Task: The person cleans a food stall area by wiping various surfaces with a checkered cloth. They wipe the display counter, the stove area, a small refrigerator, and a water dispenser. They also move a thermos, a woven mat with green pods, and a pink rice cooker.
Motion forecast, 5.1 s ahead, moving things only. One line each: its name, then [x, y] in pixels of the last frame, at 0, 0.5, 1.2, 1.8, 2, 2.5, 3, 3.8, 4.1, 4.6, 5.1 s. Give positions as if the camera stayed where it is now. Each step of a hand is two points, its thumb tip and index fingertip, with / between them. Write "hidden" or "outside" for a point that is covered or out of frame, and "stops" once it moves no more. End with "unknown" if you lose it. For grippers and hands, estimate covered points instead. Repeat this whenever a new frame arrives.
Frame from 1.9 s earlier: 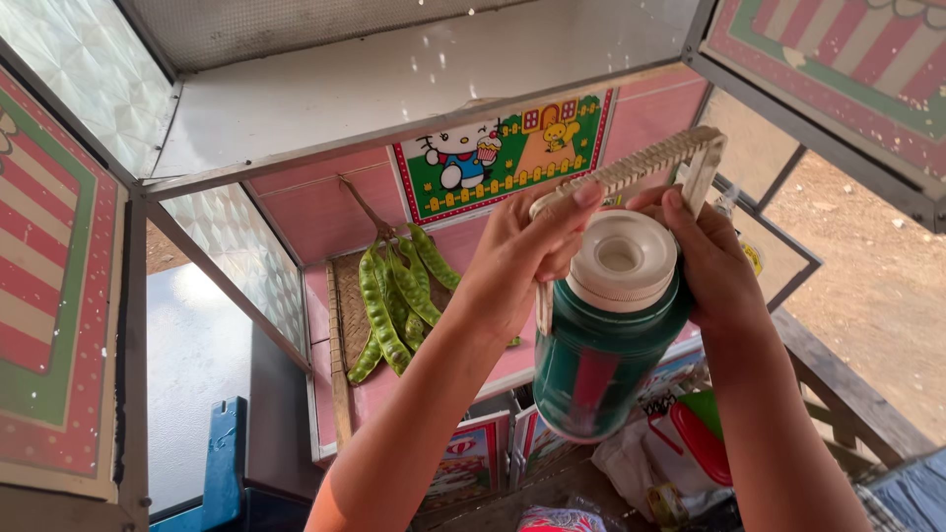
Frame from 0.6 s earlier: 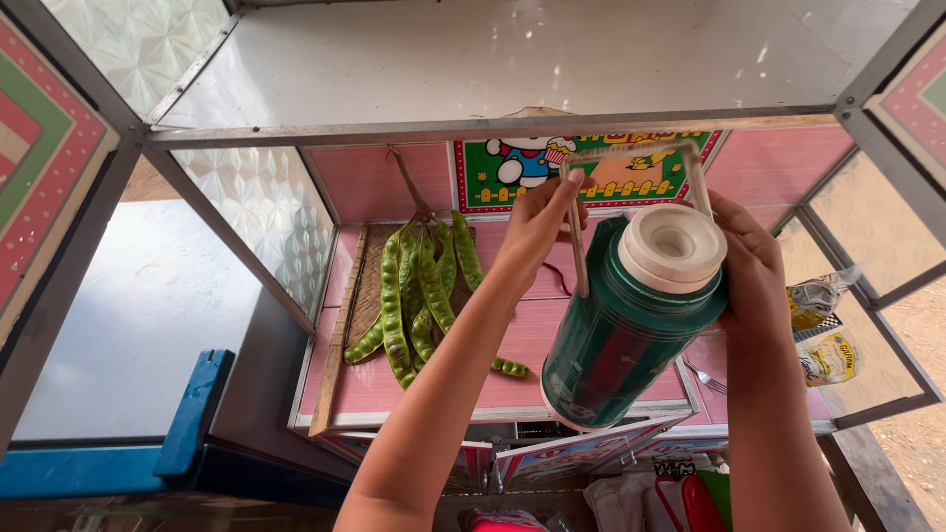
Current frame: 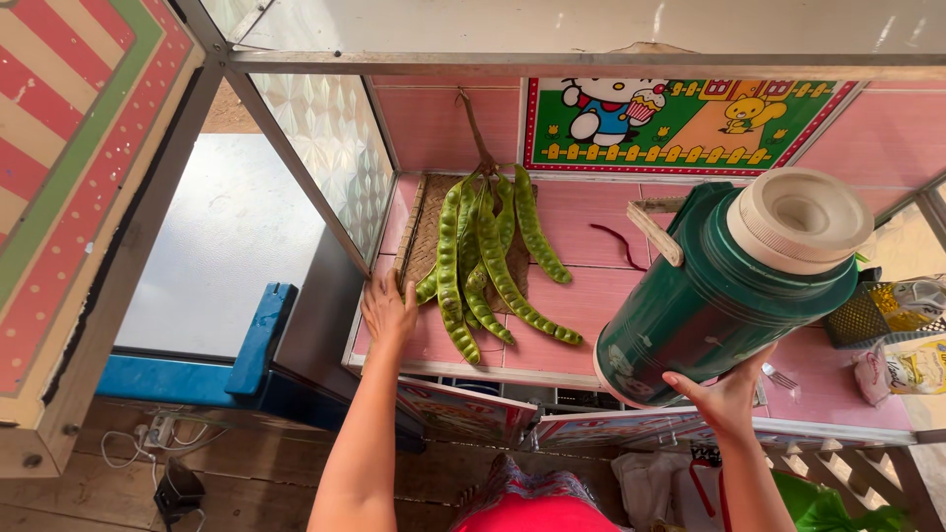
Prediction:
green thermos with cream cap: [724, 293] [714, 303] [731, 307] [425, 268] [376, 267] [465, 242] [356, 193] [374, 171] [382, 165] [386, 145] [400, 143]
bunch of green pods: [485, 259] [510, 261] [538, 285] [538, 285] [538, 285] [538, 285] [538, 285] [538, 285] [538, 285] [538, 285] [536, 230]
woven mat with wooden handle: [461, 244] [490, 251] [299, 144] [299, 144] [299, 144] [299, 144] [299, 144] [299, 144] [299, 144] [299, 144] [452, 167]
left hand: [413, 285]/[394, 270] [452, 297]/[437, 281] [665, 418]/[625, 295] [413, 372]/[328, 274] [381, 357]/[302, 267] [428, 329]/[389, 225] [398, 286]/[359, 204] [377, 201]/[363, 175] [386, 215]/[366, 200] [395, 245]/[381, 224] [476, 290]/[459, 262]
right hand: [667, 373]/[760, 314] [658, 374]/[727, 322] [655, 416]/[675, 364] [429, 367]/[427, 307] [404, 358]/[399, 305] [463, 338]/[477, 294] [404, 295]/[450, 215] [398, 249]/[456, 195] [405, 245]/[458, 201] [379, 196]/[447, 164] [485, 240]/[502, 199]

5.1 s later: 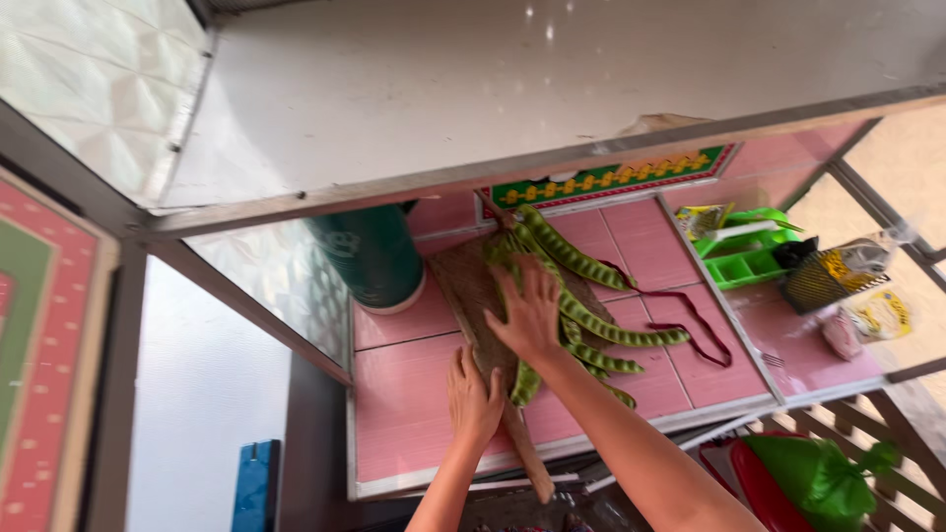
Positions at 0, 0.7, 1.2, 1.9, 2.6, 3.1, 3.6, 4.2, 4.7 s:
bunch of green pods: [562, 303] [584, 296] [592, 287] [602, 296] [715, 292] [714, 291] [687, 308] [623, 372] [641, 364]
woven mat with wooden handle: [510, 303] [567, 290] [572, 292] [574, 288] [583, 284] [598, 272] [568, 272] stops
left hand: [498, 372]/[471, 346] [517, 354]/[499, 318] [516, 344]/[509, 308] [528, 343]/[520, 306] [565, 277]/[550, 250] [587, 293]/[578, 260] [621, 336]/[600, 287] [581, 342]/[622, 325] [649, 405]/[614, 320]
right hand: [491, 314]/[501, 270] [549, 345]/[569, 283] [578, 343]/[607, 280] [578, 324]/[620, 275] [704, 347]/[739, 293] [713, 348]/[745, 295] [683, 374]/[721, 316] [629, 452]/[642, 396] [654, 366]/[634, 351]

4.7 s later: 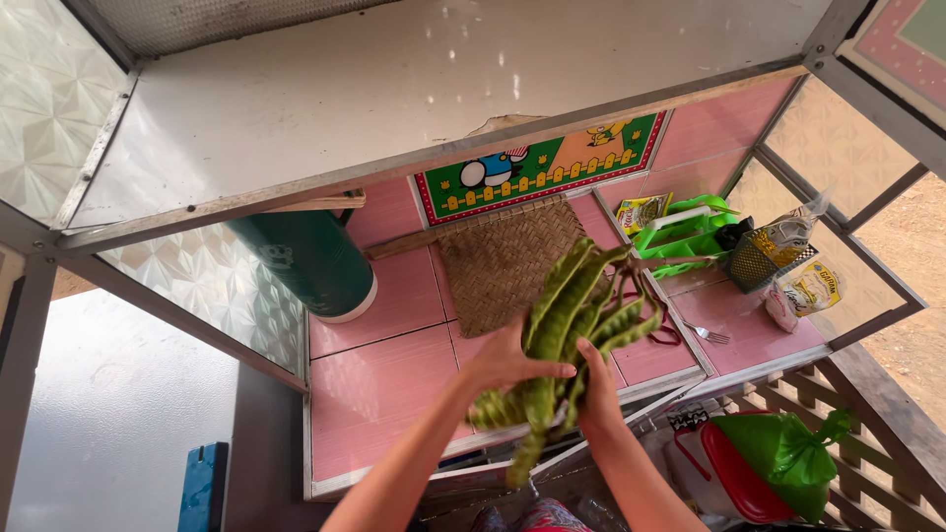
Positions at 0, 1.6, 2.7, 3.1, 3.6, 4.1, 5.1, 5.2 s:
bunch of green pods: [565, 340] [505, 249] stops
Hello Kitty cabinet door: [899, 59] [862, 10] outside [566, 41] [527, 132] stops
dark red string: [662, 328] [662, 328] [662, 328] [662, 328] [616, 317] [531, 337] outside outside
left hand: [573, 377]/[543, 305] [112, 436]/outside [395, 222]/[344, 157] [404, 226]/[371, 167] [500, 357]/[494, 324] [525, 333]/[526, 331] outside outside
right hand: [586, 343]/[572, 333] [933, 207]/[916, 194] [470, 200]/[488, 130] [483, 209]/[491, 144] [628, 320]/[628, 306] [539, 340]/[541, 331] outside outside

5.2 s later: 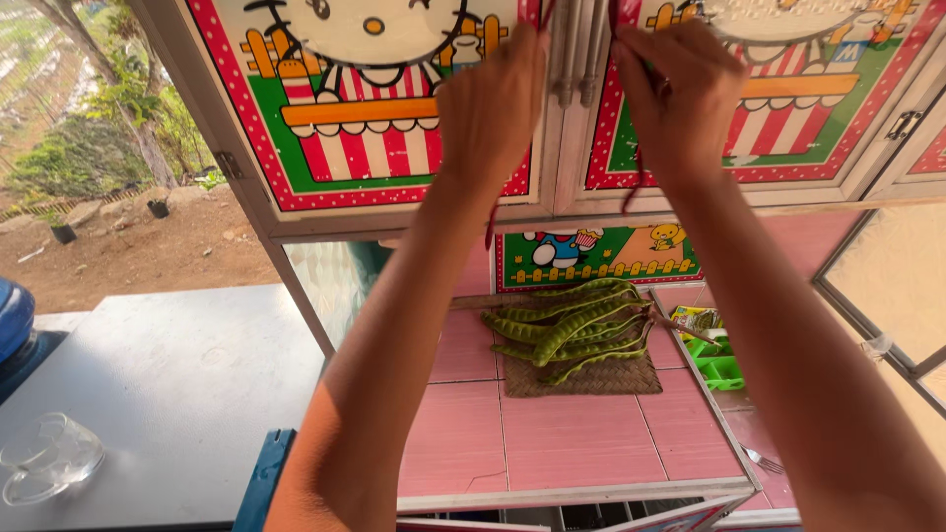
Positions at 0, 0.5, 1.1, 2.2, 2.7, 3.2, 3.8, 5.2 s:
dark red string: [615, 30] [581, 169] [581, 169] hidden hidden hidden hidden hidden
left hand: [538, 45]/[521, 65] [564, 208]/[529, 222] outside outside outside outside outside unknown
right hand: [639, 60]/[638, 48] [618, 217]/[615, 205] outside outside outside outside outside unknown

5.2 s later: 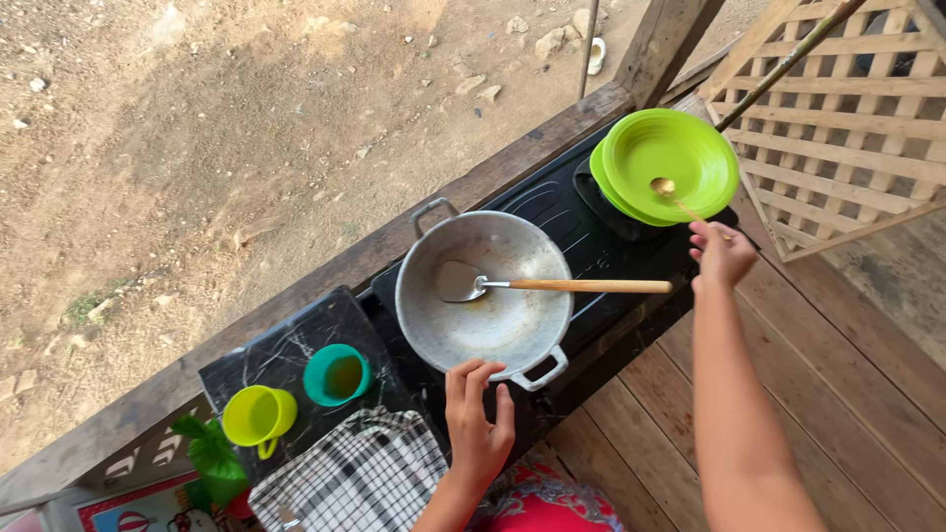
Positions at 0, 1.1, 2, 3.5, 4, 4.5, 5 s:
yellow-green plastic mug: [259, 417] [259, 417] [259, 417] [259, 417] [284, 447] outside outside
teal plastic cup: [337, 375] [366, 412] [283, 155] [485, 347] [474, 358] stops
gold spoon: [686, 208] hidden hidden [669, 219] stops
black and white checkered cloth: [355, 480] [355, 480] [355, 480] [355, 480] [355, 480] outside [380, 519]
left hand: [500, 386]/[497, 366] [355, 512]/[346, 505] [371, 518]/[363, 512] [311, 480]/[283, 478] [326, 463]/[332, 454] outside outside
right hand: [709, 222]/[710, 222] [382, 444]/[391, 386] [275, 173]/[323, 143] [498, 369]/[511, 335] [445, 491]/[441, 473] outside outside

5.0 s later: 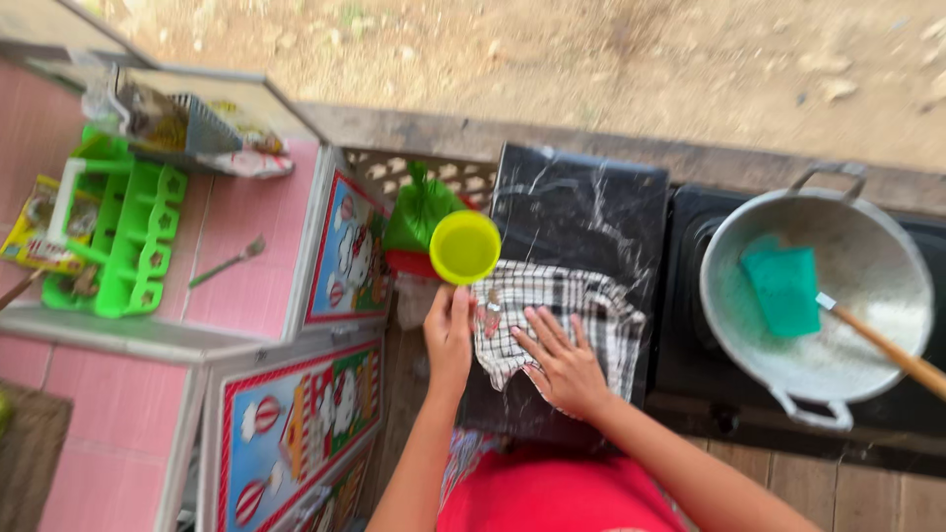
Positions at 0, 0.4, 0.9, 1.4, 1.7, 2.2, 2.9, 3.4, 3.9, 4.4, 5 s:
yellow-green plastic mug: [464, 247] [429, 241] [441, 236] [399, 283] [421, 278] [500, 261] [535, 260] stops
black and white checkered cloth: [559, 328] [672, 19] [561, 307] [617, 234] [605, 197] [598, 275] [709, 398] [660, 343] [817, 308] [778, 320] [877, 391]
metal spatula with wooden handle: [865, 331] [865, 331] [865, 331] [865, 331] [865, 331] [865, 331] [865, 331] [865, 331] [883, 311] outside outside
left hand: [460, 290]/[475, 300] [431, 281]/[446, 293] [442, 281]/[456, 289] [411, 324]/[426, 330] [426, 322]/[440, 332] [483, 299]/[491, 314] [482, 295]/[481, 292] [687, 409]/[681, 382] [752, 372]/[750, 342] [818, 402]/[810, 374] outside
right hand: [527, 363]/[518, 323] outside/[706, 11] [534, 330]/[516, 303] [617, 193]/[632, 175] [571, 208]/[579, 170] [581, 297]/[596, 257] [752, 416]/[756, 407] [724, 367]/[750, 344] [831, 283]/[852, 248] [830, 323]/[833, 298] [931, 436]/outside

